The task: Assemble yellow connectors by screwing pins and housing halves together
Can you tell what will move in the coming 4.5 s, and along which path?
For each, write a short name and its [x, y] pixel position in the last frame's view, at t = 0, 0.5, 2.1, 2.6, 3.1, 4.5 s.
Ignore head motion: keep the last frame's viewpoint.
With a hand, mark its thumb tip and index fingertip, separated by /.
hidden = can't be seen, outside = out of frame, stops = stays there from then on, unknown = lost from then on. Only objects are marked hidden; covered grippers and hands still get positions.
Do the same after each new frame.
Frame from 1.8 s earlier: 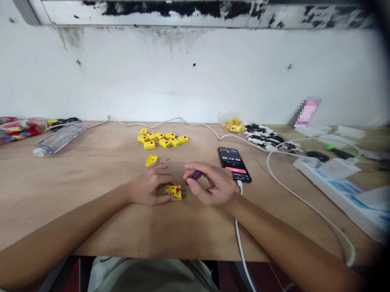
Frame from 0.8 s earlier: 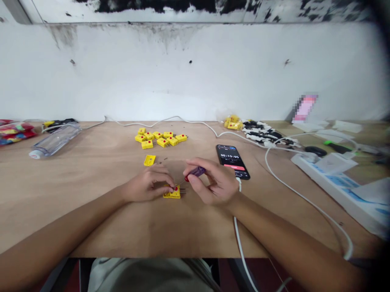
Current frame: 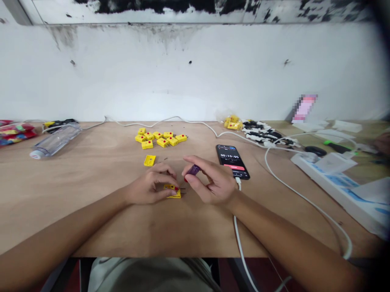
small purple and red screwdriver: [191, 172] [192, 170] [183, 170] [177, 174] [177, 173] [183, 170]
left hand: [176, 192]/[181, 190] [172, 197]/[181, 185] [174, 198]/[178, 188] [174, 197]/[177, 187] [174, 198]/[178, 188] [170, 205]/[178, 189]
right hand: [190, 175]/[182, 157] [191, 172]/[183, 155] [179, 173]/[172, 161] [176, 175]/[166, 165] [180, 170]/[165, 161] [179, 172]/[170, 161]

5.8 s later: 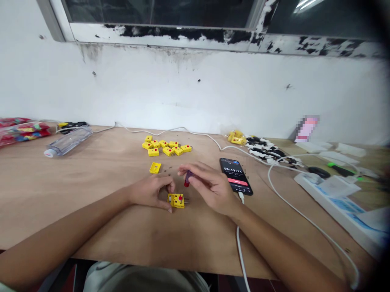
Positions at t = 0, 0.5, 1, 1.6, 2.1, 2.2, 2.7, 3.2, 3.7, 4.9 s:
small purple and red screwdriver: [188, 179] [196, 175] [183, 173] [187, 170] [191, 170] [191, 171] [187, 176] [196, 173] stops
tiny metal screw: hidden hidden hidden hidden [168, 174] [169, 175] [171, 180] [173, 182] [178, 190] [177, 193]
left hand: [173, 213]/[171, 193] [171, 207]/[172, 186] [159, 173]/[165, 170] [160, 173]/[165, 170] [168, 177]/[170, 177] [169, 177]/[169, 178] [169, 181]/[171, 182] [170, 189]/[173, 186] [173, 206]/[175, 195] [172, 195]/[177, 193]
right hand: [189, 179]/[178, 167] [192, 172]/[196, 153] [182, 175]/[181, 170] [187, 170]/[186, 167] [191, 170]/[191, 166] [192, 170]/[191, 166] [186, 178]/[183, 169] [199, 170]/[197, 159] [198, 166]/[195, 159] [197, 168]/[193, 162]

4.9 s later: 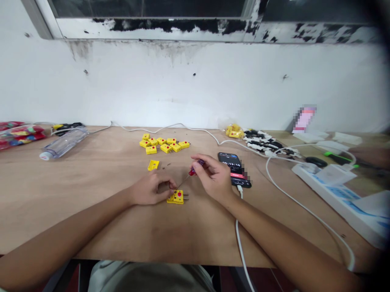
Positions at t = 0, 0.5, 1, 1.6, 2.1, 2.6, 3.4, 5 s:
small purple and red screwdriver: [193, 170] [193, 173] [185, 176] [180, 170] [176, 174] [174, 176] [174, 177] hidden
left hand: [171, 192]/[176, 190] [171, 197]/[176, 190] [173, 203]/[174, 193] stops
right hand: [194, 164]/[191, 158] [194, 166]/[190, 160] [184, 176]/[178, 168] [187, 169]/[187, 175] [181, 177]/[176, 180] [180, 179]/[174, 181] [176, 178]/[171, 180] [170, 174]/[173, 178]

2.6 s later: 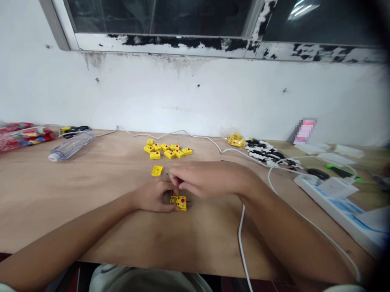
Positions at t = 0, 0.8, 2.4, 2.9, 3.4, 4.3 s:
right hand: [184, 186]/[179, 187] [181, 185]/[176, 186] [175, 180]/[177, 184] [178, 183]/[178, 185] [182, 185]/[179, 186] [176, 180]/[182, 186]

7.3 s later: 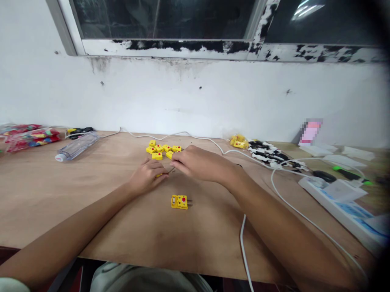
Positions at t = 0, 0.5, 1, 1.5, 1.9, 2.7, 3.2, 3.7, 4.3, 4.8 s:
small purple and red screwdriver: [175, 167] [175, 172] [186, 176] [185, 177] [185, 178] [181, 183] [178, 189] [178, 189] [178, 189] [179, 183]
tiny metal screw: [168, 173] [171, 178] [176, 188] [177, 191] [178, 192] hidden hidden hidden hidden hidden
left hand: [168, 175]/[166, 176] [171, 180]/[171, 177] [170, 195]/[179, 192] [170, 197]/[178, 194] [170, 199]/[178, 195] [173, 211]/[182, 196] [174, 211]/[180, 195] [174, 211]/[182, 197] [174, 211]/[180, 197] [175, 211]/[183, 196]
right hand: [173, 165]/[179, 171] [175, 168]/[182, 176] [186, 181]/[191, 192] [186, 182]/[187, 193] [186, 183]/[187, 193] [183, 186]/[181, 188] [184, 191]/[180, 194] unknown

